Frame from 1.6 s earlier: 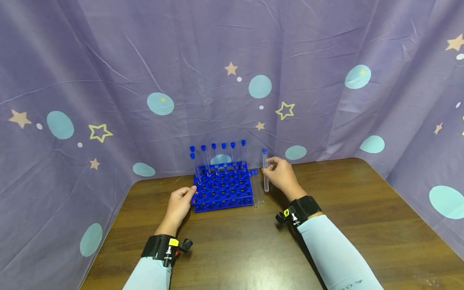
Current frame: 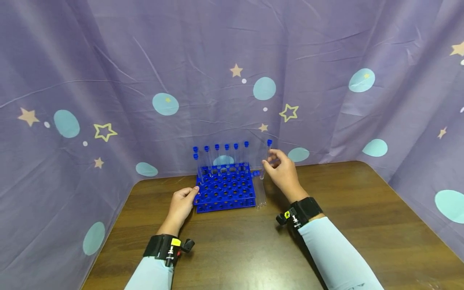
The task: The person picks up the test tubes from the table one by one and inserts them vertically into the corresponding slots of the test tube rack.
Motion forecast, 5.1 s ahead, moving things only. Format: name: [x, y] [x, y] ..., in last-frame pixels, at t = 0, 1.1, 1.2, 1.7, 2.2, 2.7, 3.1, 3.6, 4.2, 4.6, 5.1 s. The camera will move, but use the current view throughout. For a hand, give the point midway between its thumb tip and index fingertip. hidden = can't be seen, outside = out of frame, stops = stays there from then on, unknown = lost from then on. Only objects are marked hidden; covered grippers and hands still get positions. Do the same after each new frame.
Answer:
clear test tube with blue cap: [266, 160] [228, 148] [223, 150] [209, 159] [208, 165] [208, 170] stops
right hand: [260, 156] [222, 144] [216, 145] [203, 154] [201, 160] [202, 165] [202, 167] [207, 168] [232, 166] [247, 165] [257, 172]

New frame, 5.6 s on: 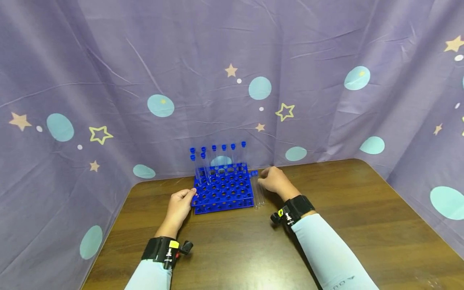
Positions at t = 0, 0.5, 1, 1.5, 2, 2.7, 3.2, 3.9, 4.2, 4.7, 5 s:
clear test tube with blue cap: [260, 188] [260, 188] [264, 186] [264, 186] [264, 185] [264, 186] [265, 185] [264, 180] [264, 177] [263, 171] [264, 168]
right hand: [255, 177] [254, 179] [255, 180] [256, 181] [255, 181] [255, 181] [256, 180] [257, 175] [257, 171] [257, 165] [259, 164]

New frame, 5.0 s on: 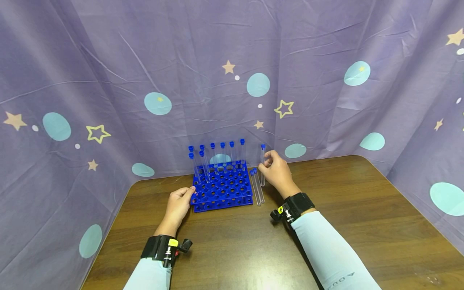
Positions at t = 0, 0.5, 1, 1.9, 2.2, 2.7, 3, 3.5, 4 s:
clear test tube with blue cap: [263, 166] [264, 163] [264, 161] [255, 157] [247, 154] [227, 152] [221, 154] [214, 159] [214, 165]
right hand: [258, 161] [259, 159] [259, 158] [250, 153] [241, 150] [221, 148] [213, 149] [207, 156] [208, 161]

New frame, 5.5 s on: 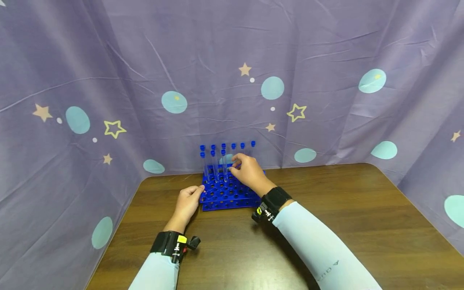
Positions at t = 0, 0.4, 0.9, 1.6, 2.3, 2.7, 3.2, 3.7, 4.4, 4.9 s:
right hand: [225, 165] [241, 164] [253, 163] [262, 167] [262, 175] [262, 180] [262, 180] [264, 181] stops

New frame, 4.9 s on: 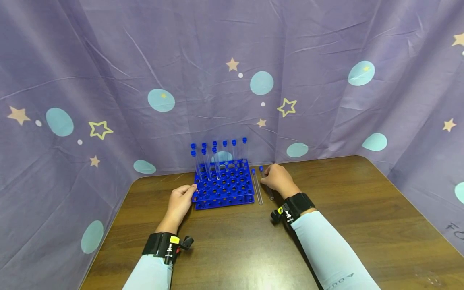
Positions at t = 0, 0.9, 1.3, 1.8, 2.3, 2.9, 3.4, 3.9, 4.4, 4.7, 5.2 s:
clear test tube with blue cap: [268, 184] [266, 177] [266, 172] [264, 169] [264, 164] [263, 160] [264, 159] [263, 157] [252, 154] [240, 150] [227, 154]
right hand: [259, 180] [259, 170] [259, 165] [259, 161] [258, 157] [259, 154] [259, 154] [258, 151] [248, 147] [234, 144] [221, 148]

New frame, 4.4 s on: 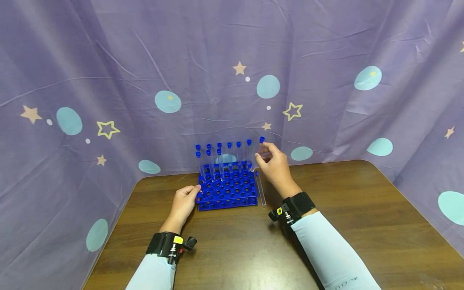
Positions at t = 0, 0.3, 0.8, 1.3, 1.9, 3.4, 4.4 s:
clear test tube with blue cap: [257, 156] [244, 152] [232, 156] [230, 161] [230, 165] stops
right hand: [253, 149] [239, 146] [226, 150] [224, 156] [224, 160] [245, 163] [259, 169]

